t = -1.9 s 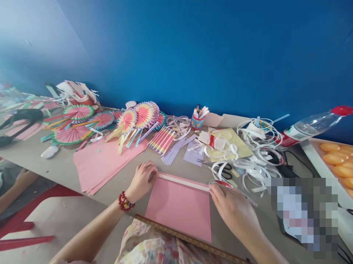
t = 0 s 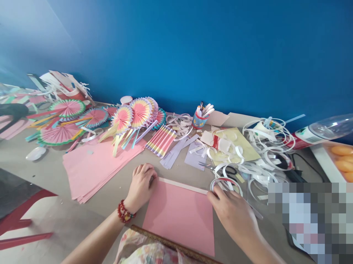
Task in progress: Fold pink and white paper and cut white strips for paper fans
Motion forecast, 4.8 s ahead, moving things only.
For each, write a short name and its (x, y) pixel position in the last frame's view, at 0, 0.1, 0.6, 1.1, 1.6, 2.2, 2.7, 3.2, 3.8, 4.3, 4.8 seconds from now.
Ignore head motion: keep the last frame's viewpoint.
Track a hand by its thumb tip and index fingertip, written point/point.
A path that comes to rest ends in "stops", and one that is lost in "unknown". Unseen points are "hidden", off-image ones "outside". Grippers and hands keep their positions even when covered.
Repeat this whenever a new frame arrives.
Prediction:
left hand: (154, 177)/(156, 180) (154, 177)/(156, 180) (154, 177)/(156, 179) (154, 177)/(155, 179) (155, 177)/(156, 179) (154, 177)/(156, 179) (153, 177)/(155, 175) (195, 213)/(202, 205) (198, 216)/(204, 203) (199, 218)/(205, 204) (199, 222)/(203, 204)
right hand: (221, 197)/(213, 199) (221, 196)/(213, 198) (221, 197)/(212, 199) (220, 196)/(212, 198) (219, 197)/(211, 198) (219, 196)/(211, 197) (218, 196)/(211, 198) (217, 195)/(212, 198) (220, 197)/(219, 201) (220, 199)/(219, 203) (221, 199)/(221, 205)

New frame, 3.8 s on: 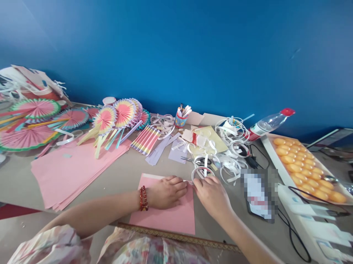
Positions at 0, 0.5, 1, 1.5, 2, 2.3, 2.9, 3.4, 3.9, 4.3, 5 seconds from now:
roll of white double-sided tape: (203, 176) (204, 178) (205, 179) (206, 179) (207, 179) (208, 180) (213, 182) (206, 169) (206, 167) (202, 166) (203, 166)
left hand: (181, 203)/(186, 191) (182, 205)/(187, 192) (182, 208)/(185, 192) (183, 218)/(189, 190) (182, 220)/(190, 190) (183, 220)/(190, 190) (187, 209)/(196, 189) (209, 174)/(206, 169) (198, 159)/(201, 157) (206, 167)/(205, 166) (154, 158)/(154, 158)
right hand: (199, 184)/(198, 187) (199, 185)/(198, 189) (199, 185)/(199, 190) (201, 187)/(200, 193) (203, 187)/(200, 190) (203, 188)/(201, 190) (219, 190)/(216, 190) (214, 176)/(210, 178) (219, 171)/(215, 178) (211, 171)/(207, 174) (214, 172)/(210, 176)

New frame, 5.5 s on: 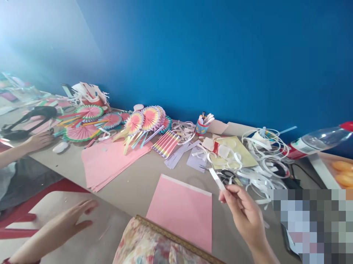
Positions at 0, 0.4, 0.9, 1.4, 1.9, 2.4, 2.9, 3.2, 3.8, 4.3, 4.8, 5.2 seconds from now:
pink paper sheet: (181, 211) (181, 211) (181, 211) (181, 211) (181, 211) (181, 211) (184, 189) stops
roll of white double-sided tape: (218, 181) (203, 190) (203, 193) (229, 214) (234, 233) (233, 222) (231, 216) (234, 221) (233, 220) stops
left hand: (94, 210)/(95, 206) (169, 188)/(171, 185) (193, 196)/(188, 199) (164, 185)/(161, 190) (156, 200)/(153, 207) (156, 199)/(157, 203) (155, 190)/(154, 194) (155, 192)/(154, 197) (153, 194)/(154, 199) (153, 195)/(154, 199) (153, 196)/(154, 198) (151, 195)/(152, 195)
right hand: (225, 193)/(223, 195) (206, 206)/(205, 207) (202, 207)/(203, 208) (233, 225)/(230, 226) (231, 244)/(229, 245) (231, 235)/(213, 219) (225, 219)/(228, 221) (225, 220)/(223, 221) (225, 226)/(216, 223) (228, 228)/(215, 224) (229, 228)/(216, 227) (230, 229)/(216, 226)

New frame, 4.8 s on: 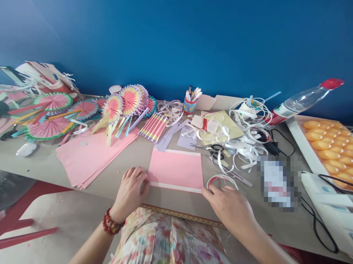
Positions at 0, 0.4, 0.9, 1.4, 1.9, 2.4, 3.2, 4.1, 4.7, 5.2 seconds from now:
roll of white double-sided tape: (222, 186) (222, 186) (221, 186) (222, 186) (221, 185) (221, 186) (222, 187) (240, 193) (246, 158) (234, 150)
left hand: (146, 181)/(147, 183) (144, 181)/(144, 180) (148, 181)/(152, 177) (161, 191)/(167, 190) (189, 201)/(197, 198) (192, 217)/(194, 200) (192, 221)/(197, 200) (191, 228)/(199, 200) (193, 221)/(201, 199) (175, 214)/(186, 183)
right hand: (219, 194)/(208, 195) (220, 195)/(208, 195) (219, 194)/(209, 194) (218, 195)/(207, 193) (215, 195)/(207, 194) (216, 194)/(213, 194) (213, 193)/(214, 199) (234, 200)/(233, 201) (242, 156)/(238, 154) (201, 184)/(192, 174)

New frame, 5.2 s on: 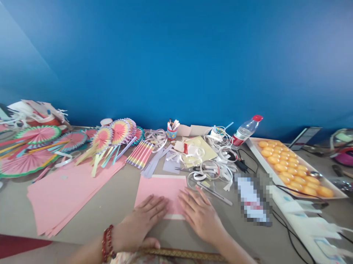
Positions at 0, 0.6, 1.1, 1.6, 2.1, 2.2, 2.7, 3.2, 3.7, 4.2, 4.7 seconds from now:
pink paper sheet: (163, 196) (167, 204) (164, 208) (164, 208) (164, 208) (164, 208) (164, 208) (162, 214) (168, 213) (166, 200) (165, 196)
left hand: (161, 250)/(171, 209) (155, 216)/(163, 195) (153, 181)/(158, 172) (152, 185)/(154, 180) (152, 184)/(150, 184) (151, 184)/(151, 184) (150, 186)/(152, 184) (167, 188)/(164, 189) (150, 185)/(146, 187) (145, 174)/(143, 177) (143, 172)/(144, 176)
right hand: (185, 209)/(177, 198) (182, 206)/(175, 198) (173, 197)/(170, 186) (174, 198)/(170, 187) (175, 194)/(172, 184) (176, 195)/(174, 184) (176, 196)/(175, 184) (172, 190)/(173, 191) (182, 189)/(186, 192) (188, 180)/(190, 184) (190, 178)/(190, 183)

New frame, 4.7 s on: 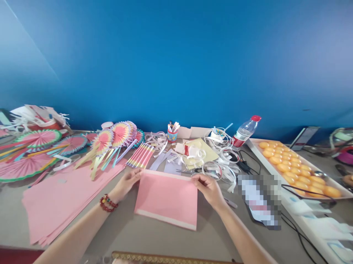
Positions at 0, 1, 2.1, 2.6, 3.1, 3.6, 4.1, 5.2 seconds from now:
pink paper sheet: (167, 198) (173, 190) (156, 202) (162, 213) (161, 217) stops
lavender paper strip: hidden hidden hidden hidden hidden hidden (154, 166) (157, 176)
left hand: (144, 173)/(145, 178) (152, 187)/(152, 192) (125, 214)/(127, 196) (137, 226)/(142, 212) (137, 219)/(145, 197) (146, 187)/(145, 183) (146, 175)/(145, 177) (161, 196)/(160, 197)
right hand: (192, 179)/(192, 184) (201, 175)/(202, 182) (181, 202)/(176, 195) (186, 229)/(177, 212) (182, 218)/(176, 200) (182, 202)/(178, 196) (173, 196)/(168, 194) (173, 198)/(162, 188)

